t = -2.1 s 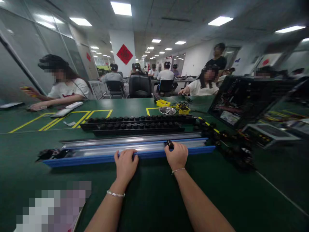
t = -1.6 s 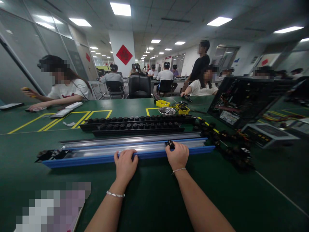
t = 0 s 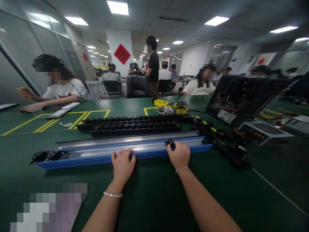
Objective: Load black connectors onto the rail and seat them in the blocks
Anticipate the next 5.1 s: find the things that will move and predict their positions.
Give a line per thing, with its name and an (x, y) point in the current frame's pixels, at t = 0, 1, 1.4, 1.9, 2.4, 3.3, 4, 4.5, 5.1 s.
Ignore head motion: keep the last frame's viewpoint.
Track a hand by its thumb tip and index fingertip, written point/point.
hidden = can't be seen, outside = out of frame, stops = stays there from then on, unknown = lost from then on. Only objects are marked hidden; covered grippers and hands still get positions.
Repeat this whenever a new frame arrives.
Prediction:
black connector: (171, 143) (173, 143) (174, 143) (176, 143) (177, 142) (182, 143) (184, 142) (185, 142) (188, 142)
right hand: (170, 145)/(172, 145) (173, 145)/(175, 146) (174, 145)/(175, 145) (175, 145)/(177, 145) (176, 144)/(178, 144) (181, 144)/(182, 144) (183, 144)/(185, 144) (184, 144)/(186, 145) (187, 144)/(188, 144)

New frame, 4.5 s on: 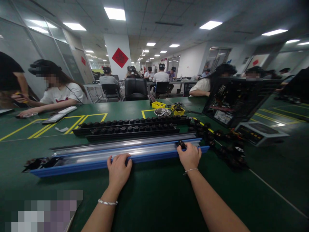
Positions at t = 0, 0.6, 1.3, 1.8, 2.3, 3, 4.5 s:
black connector: (182, 144) (185, 144) (187, 144) (189, 144) (192, 144) (194, 144) (201, 143)
right hand: (181, 146)/(183, 147) (184, 146)/(185, 146) (186, 146)/(188, 145) (188, 146)/(190, 144) (190, 145)/(193, 144) (194, 145)/(195, 143) (200, 145)/(202, 142)

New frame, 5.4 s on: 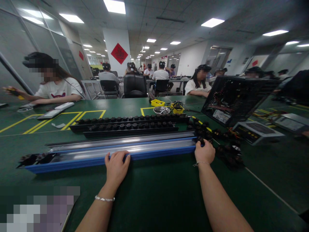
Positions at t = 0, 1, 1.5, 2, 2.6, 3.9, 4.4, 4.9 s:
black connector: (201, 142) (210, 141) (219, 141) (220, 139) hidden hidden hidden hidden
black connector: (44, 158) (44, 158) (44, 158) (44, 158) (44, 158) (49, 156) (51, 156) (56, 156)
left hand: (129, 155)/(129, 154) (128, 155)/(129, 154) (129, 155)/(129, 154) (128, 156)/(129, 154) (106, 149)/(105, 144) (55, 157)/(46, 161) (60, 154)/(47, 159) (63, 153)/(51, 158)
right hand: (200, 142)/(202, 140) (208, 141)/(211, 139) (216, 141)/(220, 139) (217, 141)/(222, 139) (183, 144)/(181, 137) (178, 145)/(174, 140) stops

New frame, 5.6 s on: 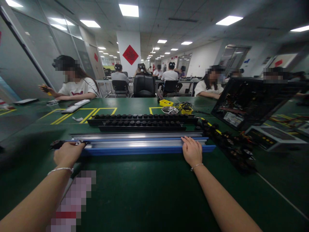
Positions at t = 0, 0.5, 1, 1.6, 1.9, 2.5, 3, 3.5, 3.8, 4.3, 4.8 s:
black connector: (81, 142) (82, 143) (85, 143) (87, 143) (89, 143) (91, 143) (92, 142) (93, 142) (94, 143) (97, 142) (98, 142)
left hand: (86, 142)/(76, 145) (87, 142)/(78, 145) (88, 142)/(80, 145) (90, 142)/(82, 145) (93, 141)/(84, 144) (94, 142)/(86, 145) (95, 142)/(88, 145) (97, 143)/(91, 146) (98, 143)/(91, 145) (100, 142)/(93, 145) (101, 142)/(94, 145)

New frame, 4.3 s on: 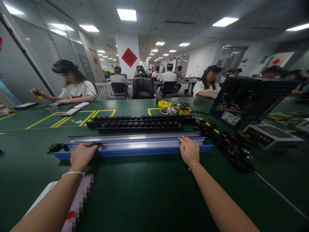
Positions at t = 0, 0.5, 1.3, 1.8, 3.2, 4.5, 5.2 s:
black connector: (95, 144) (96, 145) (99, 144) (101, 145) (105, 144) (108, 144) (111, 144)
left hand: (99, 144)/(91, 147) (100, 144)/(93, 147) (102, 144)/(95, 147) (104, 144)/(98, 147) (109, 145)/(102, 146) (112, 144)/(105, 146) (115, 144)/(108, 146)

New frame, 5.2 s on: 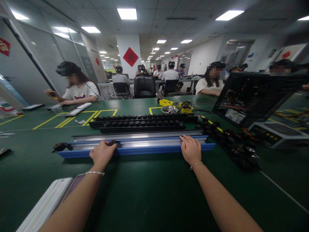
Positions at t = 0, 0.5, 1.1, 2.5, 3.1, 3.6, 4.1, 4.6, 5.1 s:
black connector: (113, 143) (116, 143) (117, 143) (121, 143) (124, 142) (126, 143) (127, 143) (129, 142) (131, 143)
left hand: (116, 144)/(109, 145) (119, 144)/(112, 145) (120, 144)/(113, 145) (124, 143)/(118, 144) (127, 143)/(121, 144) (129, 143)/(123, 144) (130, 143)/(125, 144) (132, 143)/(126, 144) (134, 143)/(128, 144)

